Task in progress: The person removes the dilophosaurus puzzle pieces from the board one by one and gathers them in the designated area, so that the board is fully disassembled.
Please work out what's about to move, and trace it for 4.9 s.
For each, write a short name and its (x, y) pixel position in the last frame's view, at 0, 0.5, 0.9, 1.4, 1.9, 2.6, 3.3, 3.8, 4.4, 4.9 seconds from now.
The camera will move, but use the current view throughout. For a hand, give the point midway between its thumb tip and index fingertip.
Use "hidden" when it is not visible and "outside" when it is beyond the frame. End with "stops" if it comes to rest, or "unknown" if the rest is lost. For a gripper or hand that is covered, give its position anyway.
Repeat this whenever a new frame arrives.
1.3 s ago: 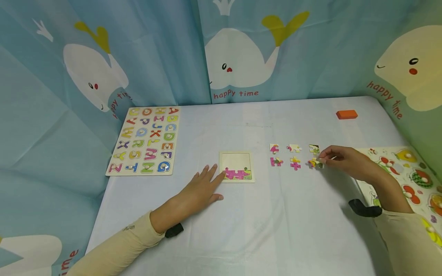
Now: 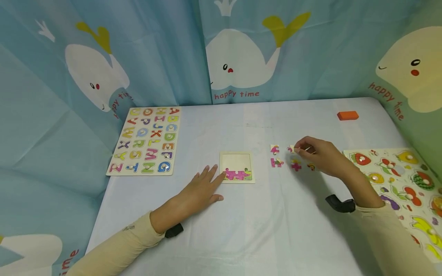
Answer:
pink and green corner jigsaw piece: (229, 175) (229, 175) (229, 175) (227, 176) (227, 175) (227, 175) (246, 166) (279, 172) (278, 178) (279, 180)
right hand: (302, 152) (248, 167) (236, 173) (236, 174) (237, 174) (238, 172) (258, 164) (290, 169) (286, 176) (282, 171)

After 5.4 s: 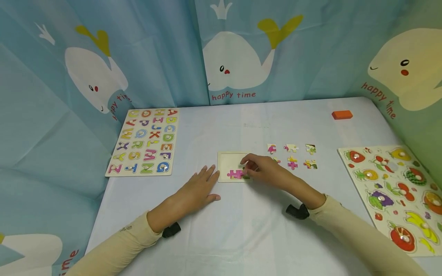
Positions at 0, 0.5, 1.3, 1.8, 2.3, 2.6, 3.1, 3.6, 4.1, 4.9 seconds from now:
pink jigsaw piece: (235, 174) (235, 174) (235, 175) (235, 174) (237, 172) (254, 164) (293, 176) (296, 180) stops
right hand: (252, 169) (246, 174) (246, 175) (247, 174) (249, 171) (269, 165) (306, 176) (307, 179) (304, 176) (256, 170)

